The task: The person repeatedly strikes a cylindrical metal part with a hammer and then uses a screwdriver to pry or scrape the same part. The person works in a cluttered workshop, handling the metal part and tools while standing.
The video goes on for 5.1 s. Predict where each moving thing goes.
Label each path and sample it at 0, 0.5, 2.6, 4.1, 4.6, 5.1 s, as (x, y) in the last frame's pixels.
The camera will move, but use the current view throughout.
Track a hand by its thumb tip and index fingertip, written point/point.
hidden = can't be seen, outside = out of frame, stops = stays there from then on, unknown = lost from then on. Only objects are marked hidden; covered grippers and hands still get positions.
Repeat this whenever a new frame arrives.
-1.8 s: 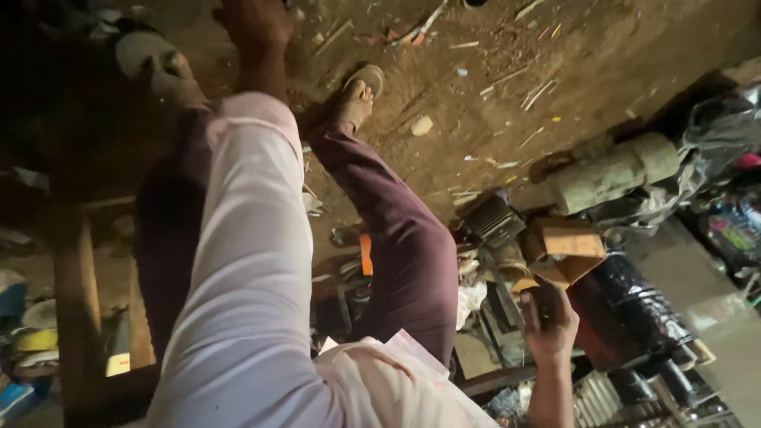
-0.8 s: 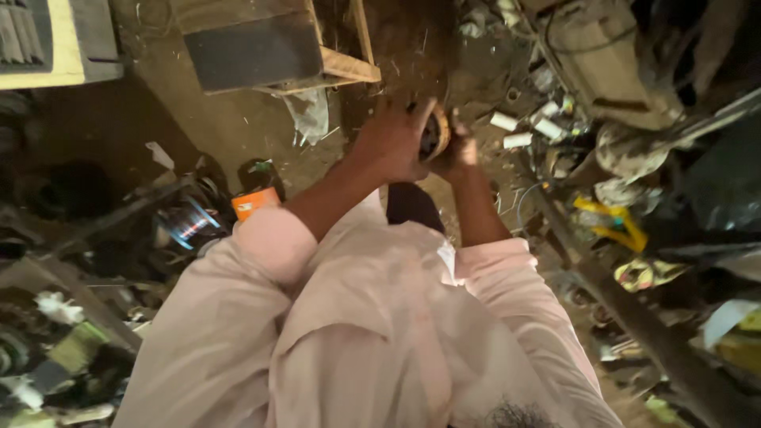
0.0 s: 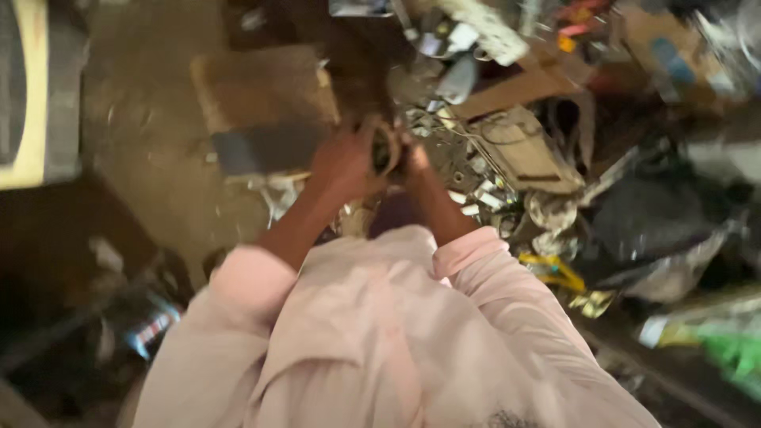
yellow cylindrical metal end cap: (383, 149) (280, 56) outside hidden outside (17, 279)
left hand: (384, 182)/(376, 122) (305, 90)/(239, 42) outside outside outside (61, 345)/outside
right hand: (399, 125)/(369, 123) (265, 25)/(246, 49) outside unknown

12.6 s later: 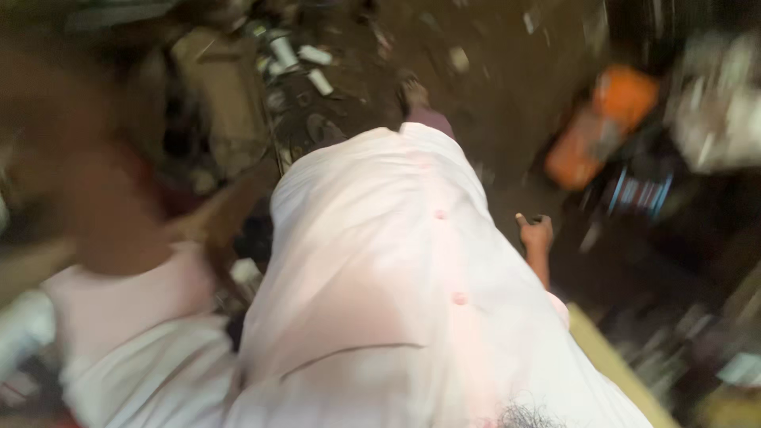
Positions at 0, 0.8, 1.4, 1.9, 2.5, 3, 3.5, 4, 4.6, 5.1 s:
metal hammer: hidden hidden (238, 314) (146, 308) (263, 94) (415, 24) outside outside outside outside
left hand: outside (242, 284)/(238, 294) (257, 310)/(262, 321) (200, 298)/(190, 299) (237, 286)/(219, 275) (255, 266)/(223, 258) unknown
right hand: (513, 205)/(537, 208) (256, 120)/(241, 116) (250, 265)/(232, 263) (200, 314)/(162, 286) (312, 113)/(310, 103) (440, 76)/(444, 63) outside outside outside outside

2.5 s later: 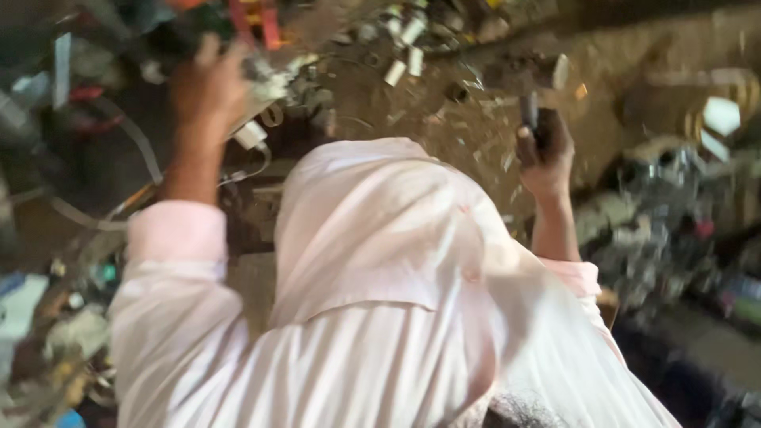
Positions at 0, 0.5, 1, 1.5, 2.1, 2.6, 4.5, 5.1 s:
metal hammer: (527, 83) (582, 171) (722, 178) (734, 99) outside outside (660, 156) (676, 155)
left hand: (236, 77)/(241, 48) (297, 98)/(296, 57) outside outside outside outside unknown
right hand: (526, 127)/(529, 123) (559, 199)/(563, 198) (690, 177)/(686, 160) (743, 75)/(748, 53) outside outside (678, 116)/(682, 117) (692, 135)/(703, 128)

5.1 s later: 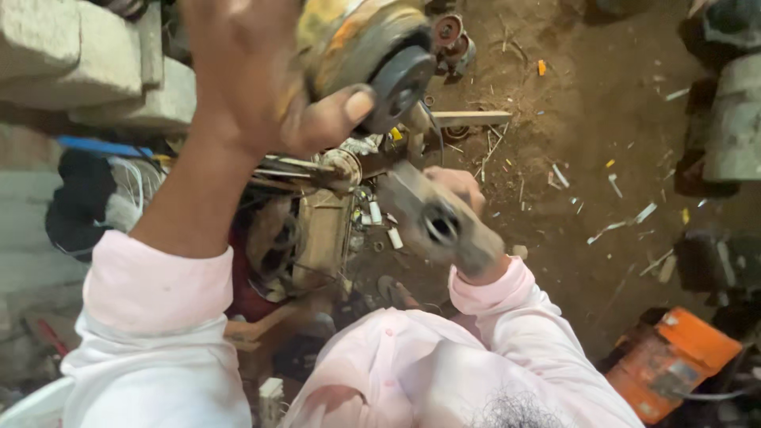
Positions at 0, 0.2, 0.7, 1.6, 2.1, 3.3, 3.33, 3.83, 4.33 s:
yellow cylindrical metal end cap: (369, 62) (357, 50) (357, 52) (364, 41) (358, 40) hidden hidden hidden hidden
metal hammer: (442, 224) (473, 131) (461, 129) (602, 181) (481, 76) (361, 224) (332, 238) outside outside
left hand: (366, 97)/(326, 2) (365, 101)/outside (364, 107)/outside (378, 85)/outside (378, 83)/outside (390, 300)/(361, 274) (374, 311)/(355, 291) outside outside
right hand: (431, 200)/(429, 189) (445, 174)/(441, 160) (458, 154)/(446, 136) (534, 150)/(526, 119) (480, 107)/(462, 75) (341, 296)/(330, 280) (336, 310)/(326, 297) (288, 386)/(279, 376) (230, 391)/(221, 387)

